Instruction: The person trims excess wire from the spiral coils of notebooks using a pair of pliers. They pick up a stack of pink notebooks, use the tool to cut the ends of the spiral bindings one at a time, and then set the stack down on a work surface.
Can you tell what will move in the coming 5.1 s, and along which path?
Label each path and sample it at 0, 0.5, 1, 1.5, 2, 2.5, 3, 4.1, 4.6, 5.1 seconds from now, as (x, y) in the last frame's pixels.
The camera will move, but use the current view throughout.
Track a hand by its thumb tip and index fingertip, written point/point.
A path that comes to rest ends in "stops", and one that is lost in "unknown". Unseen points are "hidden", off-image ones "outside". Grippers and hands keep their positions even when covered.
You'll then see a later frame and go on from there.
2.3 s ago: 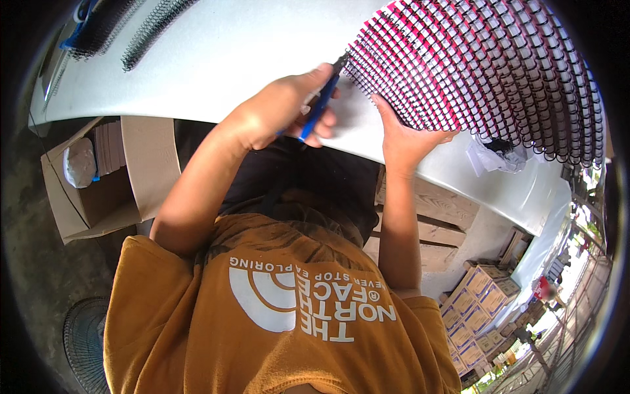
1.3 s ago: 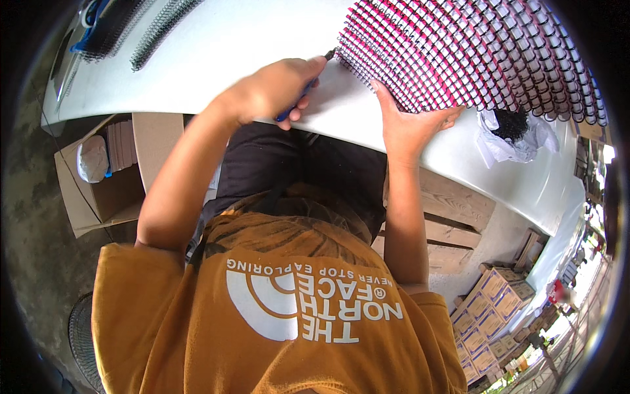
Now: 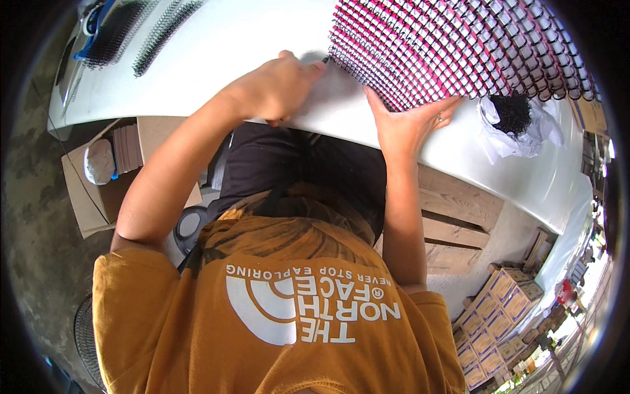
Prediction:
blue-handled cutting pliers: (321, 64) (240, 36) (240, 36) (240, 36) (240, 36) (240, 36) (240, 36) (316, 92) (315, 87) (307, 85)
stack of pink spiral notebooks: (448, 49) (444, 27) (441, 3) outside outside outside outside outside stops
left hand: (318, 62)/(305, 89) (329, 45)/(309, 34) outside outside unknown
right hand: (362, 92)/(462, 86) (450, 42)/(446, 22) (438, 51)/(408, 35) (470, 53)/(443, 35) unknown

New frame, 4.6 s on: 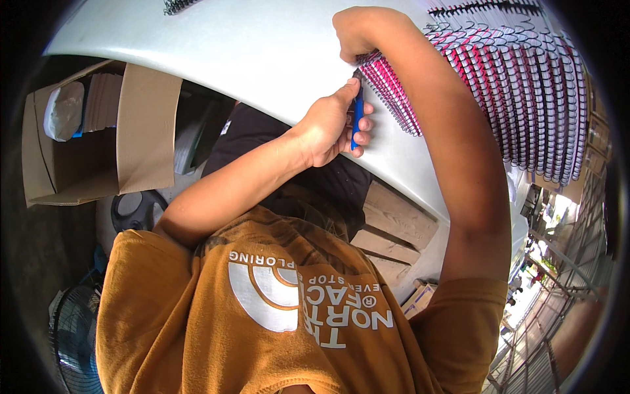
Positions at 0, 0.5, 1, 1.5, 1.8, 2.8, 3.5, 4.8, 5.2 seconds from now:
blue-handled cutting pliers: (356, 108) (351, 104) (352, 102) (354, 108) (353, 101) (369, 98) (383, 99) (406, 94) (415, 99)
bunch of black wire offcuts: hidden hidden hidden hidden hidden hidden hidden (430, 35) (445, 33)
left hand: (353, 81)/(375, 112) (354, 78)/(367, 112) (356, 74)/(367, 112) (358, 80)/(368, 117) (355, 75)/(366, 113) (371, 70)/(378, 110) (378, 68)/(393, 111) (400, 57)/(414, 105) (409, 62)/(417, 113)
right hand: (359, 58)/(359, 51) (359, 55)/(359, 50) (362, 56)/(362, 53) (370, 54)/(368, 51) (375, 53)/(373, 51) (378, 50)/(377, 47) (396, 59)/(398, 56) (421, 48)/(418, 42) (425, 45)/(420, 37)

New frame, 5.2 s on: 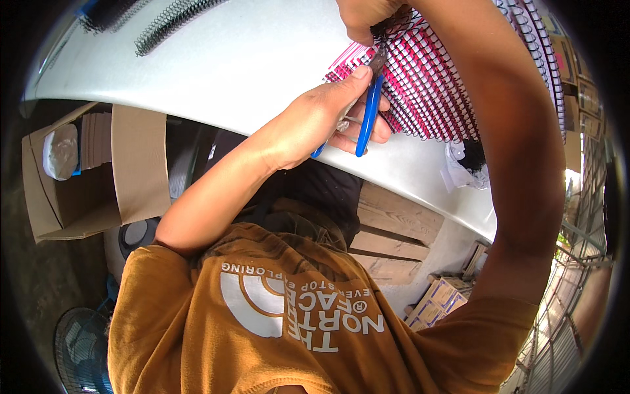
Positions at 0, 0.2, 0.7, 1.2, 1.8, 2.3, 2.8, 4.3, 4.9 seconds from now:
blue-handled cutting pliers: (365, 98) (362, 100) (365, 96) (374, 101) (374, 98) (381, 91) (389, 88) (421, 80) (430, 82)
bunch of black wire offcuts: (392, 24) (394, 23) (393, 28) (396, 25) (396, 26) (402, 19) (415, 11) (454, 9) (463, 6)
left hand: (359, 63)/(381, 111) (355, 64)/(378, 113) (358, 61)/(385, 108) (365, 63)/(395, 112) (364, 57)/(394, 107) (368, 46)/(403, 102) (375, 48)/(411, 105) (413, 32)/(437, 96) (425, 33)/(449, 99)
right hand: (372, 41)/(369, 34) (373, 43)/(369, 35) (371, 33)/(365, 24) (384, 39)/(378, 27) (388, 37)/(378, 30) (398, 25)/(391, 19) (406, 11)/(399, 7) (460, 24)/(456, 12) (459, 7)/(451, 1)

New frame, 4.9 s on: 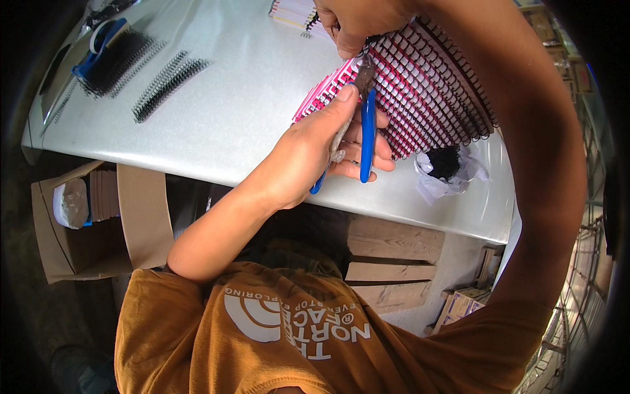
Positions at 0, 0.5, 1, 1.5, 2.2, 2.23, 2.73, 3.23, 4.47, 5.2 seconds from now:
blue-handled cutting pliers: (357, 116) (356, 106) (358, 106) (357, 110) (359, 101) (360, 100) (353, 100) (367, 90) (255, 138) (377, 95)
bunch of black wire offcuts: (372, 39) (332, 25) (323, 22) (334, 39) (307, 28) (307, 27) (298, 23) (291, 11) (485, 125) hidden
left hand: (339, 80)/(382, 124) (343, 71)/(385, 115) (334, 60)/(384, 103) (343, 68)/(385, 111) (333, 52)/(392, 102) (335, 52)/(392, 102) (321, 52)/(384, 106) (340, 38)/(395, 100) (222, 110)/(279, 137) (343, 48)/(411, 110)
right hand: (365, 43)/(365, 37) (373, 34)/(370, 30) (328, 33)/(325, 27) (304, 12)/(302, 6) outside outside outside outside (484, 111)/(479, 113) (443, 61)/(433, 36)

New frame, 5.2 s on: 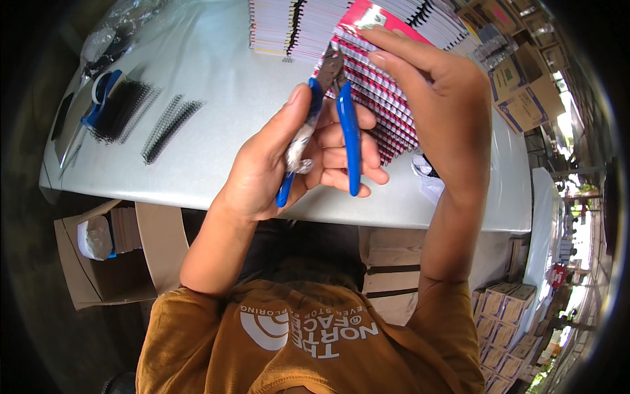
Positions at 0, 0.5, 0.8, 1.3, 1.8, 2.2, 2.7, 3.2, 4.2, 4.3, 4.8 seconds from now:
blue-handled cutting pliers: (327, 113) (315, 115) (310, 118) (315, 96) (313, 102) (307, 126) (307, 106) (304, 116) (304, 139) (301, 134) (299, 140)
left hand: (284, 79)/(368, 117) (297, 83)/(341, 120) (267, 81)/(354, 117) (329, 100)/(321, 112) (312, 98)/(324, 118) (288, 99)/(334, 128) (301, 102)/(323, 134) (308, 118)/(315, 138) (283, 105)/(332, 142) (288, 107)/(325, 140) (275, 114)/(328, 144)
right hand: (387, 60)/(374, 38) (380, 69)/(373, 40) (377, 67)/(375, 38) (370, 73)/(367, 38) (368, 79)/(368, 38) (363, 83)/(366, 33) (360, 91)/(370, 30) (358, 97)/(357, 26) stops

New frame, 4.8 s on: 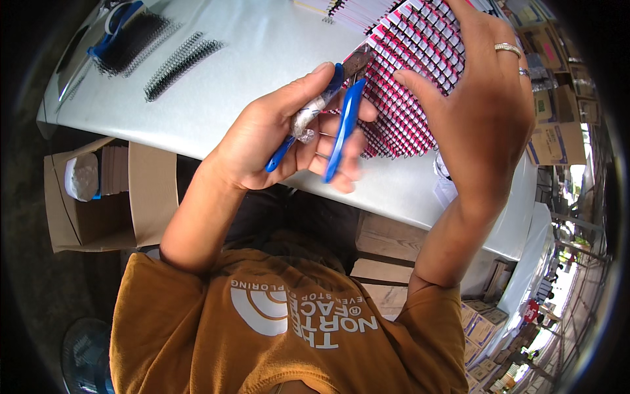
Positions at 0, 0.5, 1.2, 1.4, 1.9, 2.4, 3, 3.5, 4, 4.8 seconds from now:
blue-handled cutting pliers: (335, 103) (340, 87) (321, 117) (331, 96) (323, 98) (313, 125) (316, 124) (314, 118) (307, 128) (312, 125)
left hand: (314, 65)/(367, 116) (347, 89)/(342, 113) (309, 83)/(350, 124) (336, 105)/(326, 114) (328, 104)/(318, 111) (299, 91)/(346, 133) (303, 84)/(347, 130) (310, 88)/(331, 121) (294, 96)/(341, 135) (312, 109)/(320, 129)
right hand: (414, 74)/outside (408, 74)/outside (407, 68)/outside (410, 72)/outside (409, 152)/(474, 113) (400, 131)/(424, 99) (400, 131)/(430, 98) (400, 132)/(431, 100) (384, 140)/(418, 109) (384, 139)/(421, 107)

